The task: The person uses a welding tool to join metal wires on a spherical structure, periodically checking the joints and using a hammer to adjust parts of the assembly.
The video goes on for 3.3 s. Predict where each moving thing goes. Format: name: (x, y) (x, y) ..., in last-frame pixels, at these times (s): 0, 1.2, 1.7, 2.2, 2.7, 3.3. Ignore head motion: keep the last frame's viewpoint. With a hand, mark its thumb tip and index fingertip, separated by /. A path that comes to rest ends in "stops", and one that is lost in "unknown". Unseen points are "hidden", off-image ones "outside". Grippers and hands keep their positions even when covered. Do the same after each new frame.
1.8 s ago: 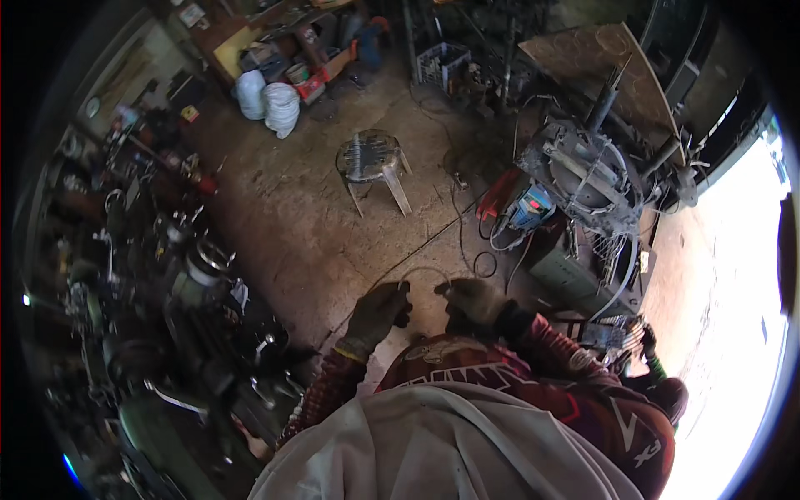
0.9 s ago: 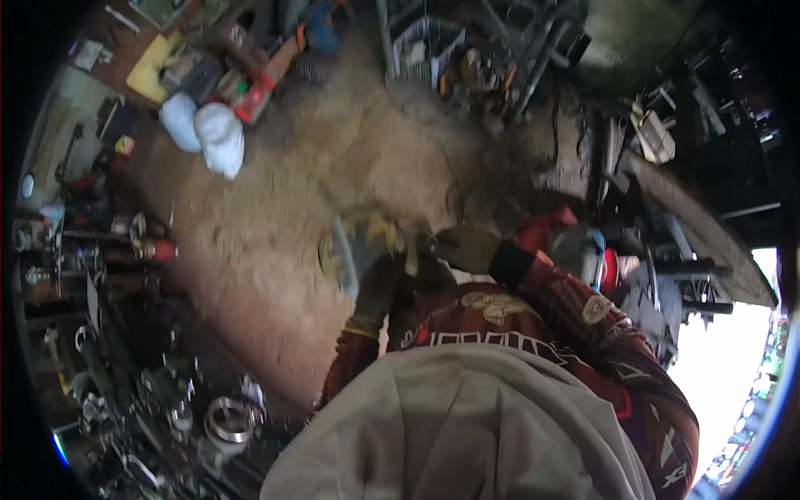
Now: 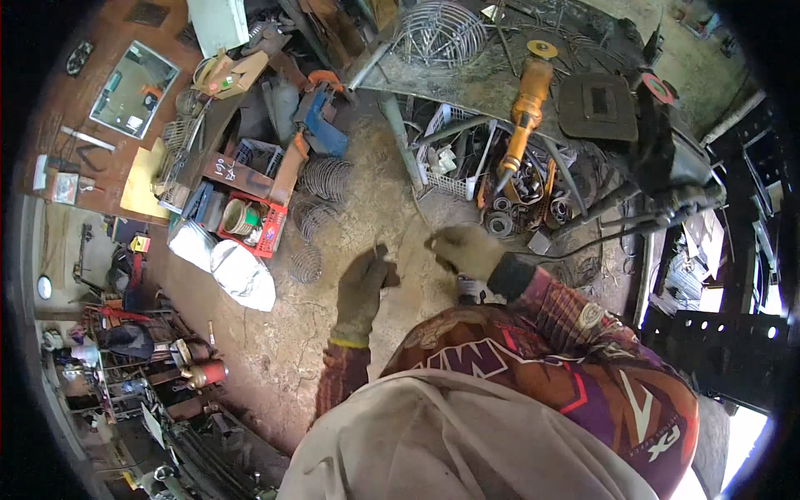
small curved metal wire: (400, 226) (441, 47) stops
left hand: (381, 257)/(386, 250) (409, 59)/(407, 60) stops
right hand: (434, 248)/(439, 252) (450, 68)/(458, 77) stops

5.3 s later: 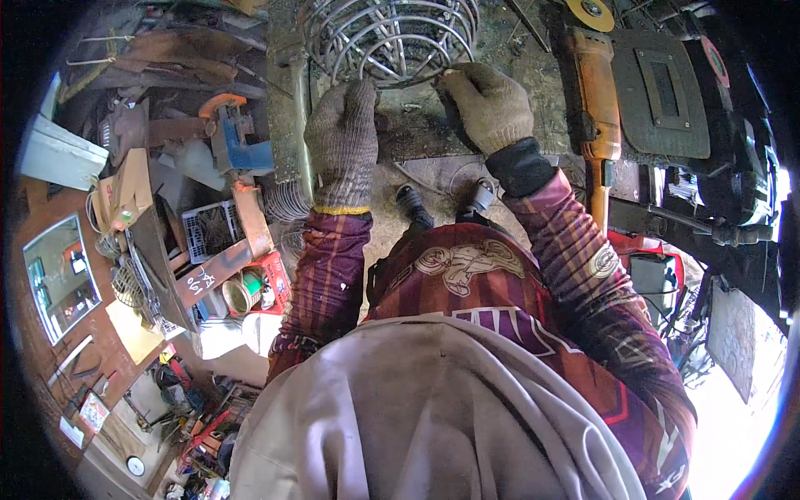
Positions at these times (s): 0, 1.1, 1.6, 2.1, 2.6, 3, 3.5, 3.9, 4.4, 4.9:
small curved metal wire: (405, 35) (402, 37) (403, 36) (402, 37) (403, 36) (401, 35) (402, 36) (397, 37) (391, 39) (384, 41)
welding electrode holder: (726, 234) (726, 234) (726, 234) (726, 234) (726, 234) (726, 234) (726, 234) (720, 224) (715, 215) (717, 223)
left hand: (369, 88)/(364, 87) (366, 89)/(355, 82) (367, 87)/(354, 81) (366, 88)/(356, 81) (367, 85)/(359, 83) (367, 84)/(362, 82) (364, 85)/(361, 85) (355, 90)/(346, 89) (355, 83)/(351, 83) (356, 87)/(350, 83)
right hand: (449, 75)/(454, 74) (448, 73)/(454, 73) (448, 73)/(453, 73) (449, 74)/(453, 73) (493, 103)/(492, 92) (515, 148)/(505, 135) (539, 156)/(526, 143) (614, 186)/(610, 168) (716, 250)/(710, 234) (722, 228)/(723, 213)

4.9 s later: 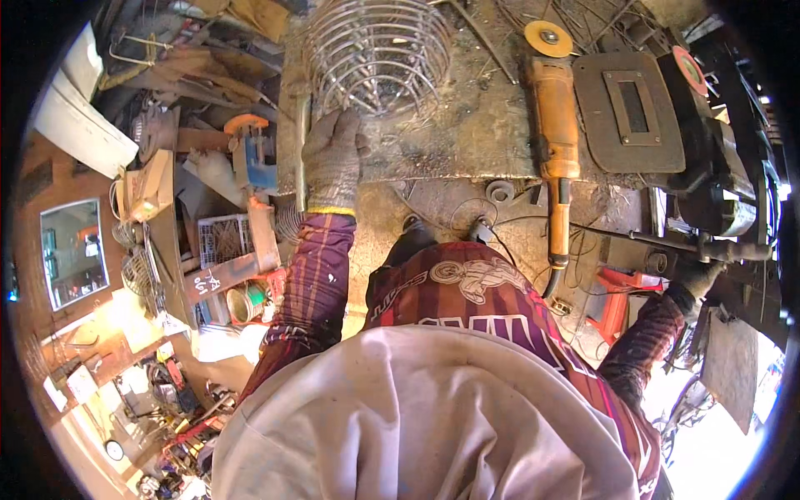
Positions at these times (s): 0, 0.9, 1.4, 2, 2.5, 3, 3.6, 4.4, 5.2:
small curved metal wire: (379, 77) (401, 73) (391, 76) (394, 77) (393, 79) (401, 77) stops
welding electrode holder: (712, 251) (736, 175) (570, 100) (527, 109) (656, 157) (519, 111) (497, 109) (498, 112) (492, 108)
left hand: (352, 116)/(350, 112) (364, 111)/(370, 122) (371, 134)/(361, 119) (371, 121)/(364, 119) (365, 114)/(369, 121) (369, 117)/(370, 123) (367, 123)/(364, 123) (370, 126)/(366, 124) (362, 117)/(359, 110)
right hand: (716, 254)/(718, 240) (716, 200)/(721, 185) (567, 146)/(563, 144) (525, 156)/(536, 142) (677, 197)/(648, 189) (525, 164)/(536, 141) (497, 166)/(521, 125) (502, 170)/(523, 124) (497, 177)/(503, 151)

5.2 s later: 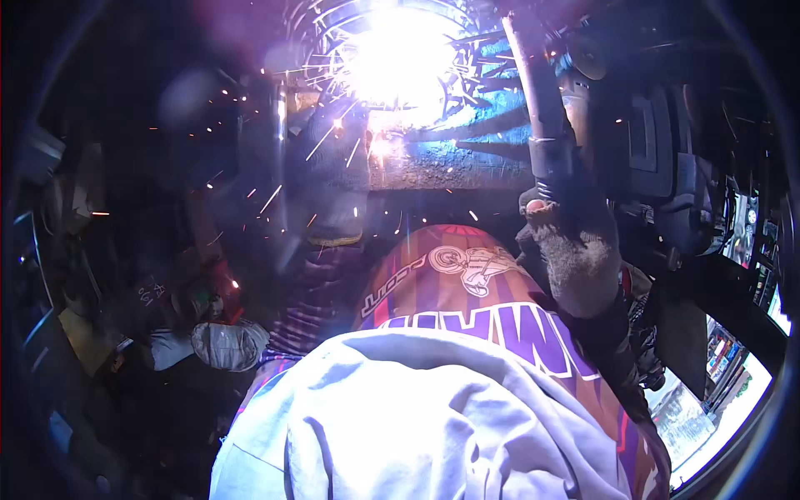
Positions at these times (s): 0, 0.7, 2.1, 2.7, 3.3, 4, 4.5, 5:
small curved metal wire: (398, 64) (398, 63) hidden (400, 61) (402, 61) (401, 60) (400, 60) (362, 58)
welding electrode holder: (550, 150) (557, 150) (540, 151) (550, 152) (539, 149) (686, 203) (753, 249) (716, 305)
left hand: (351, 110)/(341, 98) (330, 119)/(333, 97) (356, 111)/(347, 94) (358, 117)/(351, 103) (356, 113)/(344, 99) (352, 128)/(337, 107) (364, 116)/(353, 101) (358, 119)/(346, 117)
right hand: (531, 215)/(536, 185) (532, 218)/(537, 188) (525, 218)/(529, 185) (522, 219)/(541, 179) (519, 227)/(526, 178) (523, 222)/(534, 182) (652, 256)/(664, 233) (685, 312)/(694, 305)

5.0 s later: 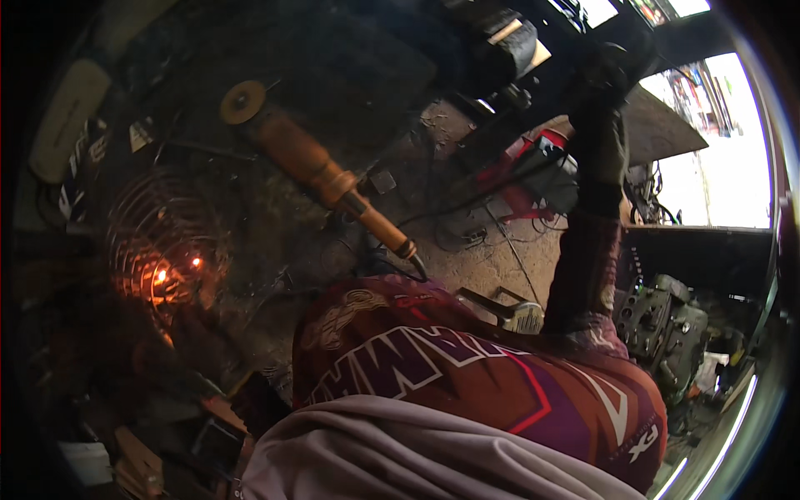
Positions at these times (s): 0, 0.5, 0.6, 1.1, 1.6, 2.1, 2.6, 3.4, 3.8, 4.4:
small curved metal wire: (164, 276) (155, 289) (156, 292) (176, 265) (174, 257) (178, 258) (180, 260) (167, 254) stops
spherical wire cage: (166, 241) (166, 241) (166, 241) (157, 249) (161, 256) (166, 256) (168, 263) (164, 263) stops
welding electrode holder: (610, 69) (531, 70) (533, 64) (539, 77) (495, 104) stops
left hand: (196, 308)/(193, 310) (171, 318)/(184, 318) (175, 319)/(188, 321) (184, 310)/(185, 306) (186, 311)/(187, 306) (183, 314)/(188, 289) (187, 315)/(187, 295) (177, 320)/(180, 296) (179, 320)/(185, 299) (177, 313)/(183, 292)
right hand: (587, 114)/(588, 98) (539, 81)/(531, 71) (531, 87)/(526, 74) (536, 103)/(533, 91) (235, 262)/(227, 209) (218, 267)/(218, 233) (221, 285)/(213, 264) (216, 267)/(209, 264) (214, 249)/(212, 262) (206, 279)/(202, 266)

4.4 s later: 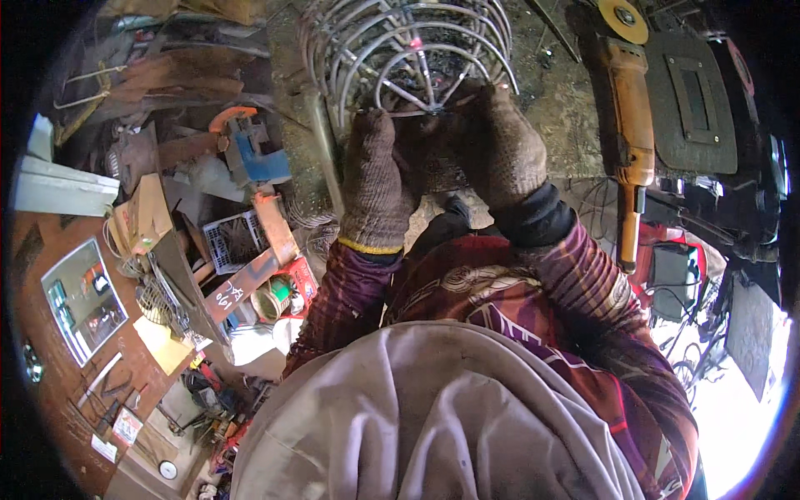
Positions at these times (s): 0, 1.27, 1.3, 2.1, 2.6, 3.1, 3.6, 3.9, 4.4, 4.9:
left hand: (380, 111)/(400, 96) (352, 113)/(393, 90) (350, 116)/(390, 89) (364, 114)/(402, 92) (341, 119)/(375, 87) (325, 107)/(370, 81) (328, 111)/(363, 85) (339, 110)/(368, 84) (337, 105)/(369, 83) (332, 106)/(362, 79)
right hand: (467, 114)/(461, 95) (505, 86)/(469, 83) (507, 87)/(472, 82) (494, 88)/(458, 83) (493, 93)/(445, 95) (500, 78)/(452, 82) (507, 82)/(471, 78) (515, 80)/(478, 69) (518, 74)/(476, 65) (509, 77)/(474, 69)

